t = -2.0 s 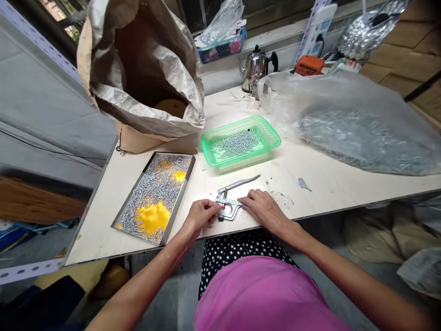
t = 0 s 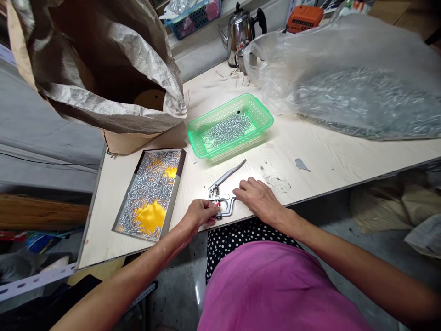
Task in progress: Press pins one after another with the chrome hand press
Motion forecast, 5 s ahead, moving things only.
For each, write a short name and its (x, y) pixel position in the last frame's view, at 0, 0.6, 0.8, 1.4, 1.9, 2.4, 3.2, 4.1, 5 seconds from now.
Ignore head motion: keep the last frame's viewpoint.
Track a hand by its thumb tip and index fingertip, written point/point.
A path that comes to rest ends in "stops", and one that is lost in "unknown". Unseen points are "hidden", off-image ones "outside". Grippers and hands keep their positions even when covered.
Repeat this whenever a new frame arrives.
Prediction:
left hand: (227, 209)/(218, 212) (227, 216)/(218, 221) (228, 216)/(220, 220) (230, 215)/(221, 220) (230, 215)/(221, 219) (231, 215)/(222, 219) (227, 212)/(219, 220) (234, 211)/(224, 189) (226, 199)/(216, 189)
right hand: (241, 195)/(239, 197) (243, 200)/(241, 202) (243, 202)/(241, 203) (242, 206)/(230, 174) (241, 205)/(233, 175) (240, 199)/(234, 175) (245, 180)/(241, 180) (237, 201)/(226, 188) (224, 196)/(219, 186)

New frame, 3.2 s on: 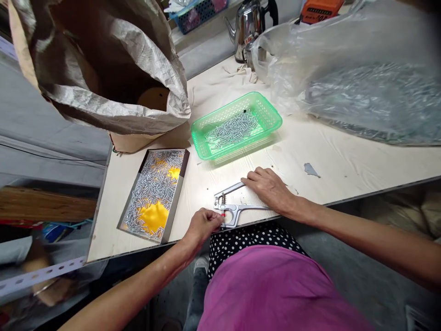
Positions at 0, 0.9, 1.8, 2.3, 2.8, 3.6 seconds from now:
chrome hand press: (231, 206) (233, 204) (225, 197) (208, 203) (214, 205) (221, 206)
left hand: (229, 217)/(222, 224) (237, 215)/(227, 192) (229, 203)/(219, 191) (206, 211)/(202, 216) (210, 217)/(207, 220) (187, 200)/(194, 200)
right hand: (250, 184)/(246, 183) (241, 205)/(229, 191) (227, 199)/(223, 189) (224, 202)/(223, 203) (231, 203)/(230, 208) (232, 209)/(235, 209)

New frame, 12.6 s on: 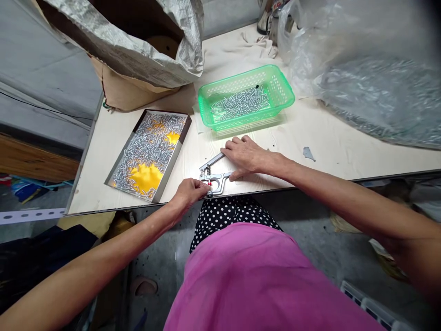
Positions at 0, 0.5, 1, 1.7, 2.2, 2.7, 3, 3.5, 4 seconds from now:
chrome hand press: (217, 176) (218, 175) (230, 169) (218, 172) (210, 180) (206, 182) (203, 178) stops
left hand: (214, 187)/(207, 195) (219, 182)/(213, 168) (233, 179)/(230, 158) (215, 170)/(211, 160) (202, 189)/(198, 185) (188, 192)/(193, 189) (173, 137)/(177, 144) (135, 166)/(140, 169) (146, 170)/(147, 172)
right hand: (229, 178)/(226, 156) (229, 176)/(228, 161) (238, 177)/(233, 158) (235, 181)/(229, 155) (231, 179)/(220, 176) (223, 181)/(216, 179) (224, 179)/(216, 175) (224, 182)/(218, 174) (222, 183)/(219, 173)

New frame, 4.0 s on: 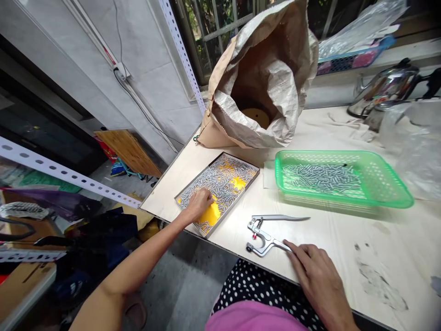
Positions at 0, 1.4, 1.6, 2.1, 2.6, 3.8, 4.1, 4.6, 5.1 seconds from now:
small metal pin: hidden (256, 240) (256, 239) (254, 240) (256, 243) (260, 249) stops
left hand: (211, 199)/(211, 201) (264, 240)/(249, 245) (264, 241)/(249, 246) (258, 240)/(250, 243) (255, 243)/(253, 248) (262, 258)/(258, 264) (259, 245)/(253, 250) (262, 248)/(249, 252) (264, 251)/(249, 251)
right hand: (290, 257)/(285, 241) (293, 249)/(284, 240) (293, 250)/(284, 239) (295, 254)/(284, 240) (296, 248)/(287, 234) (285, 214)/(287, 216) (287, 242)/(286, 232) (294, 256)/(282, 243) (295, 258)/(282, 247)

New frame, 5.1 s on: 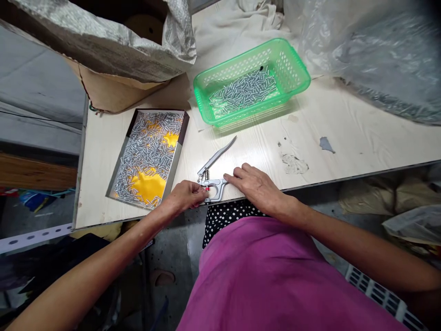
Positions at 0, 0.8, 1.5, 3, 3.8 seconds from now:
chrome hand press: (216, 182) (218, 180) (229, 172) hidden (212, 174)
left hand: (213, 195)/(201, 202) (209, 190)/(204, 197) (231, 172)/(226, 170) (132, 180)/(134, 183) (198, 182)/(199, 185)
right hand: (237, 184)/(226, 181) (233, 180)/(231, 164) (238, 167)/(238, 171) unknown

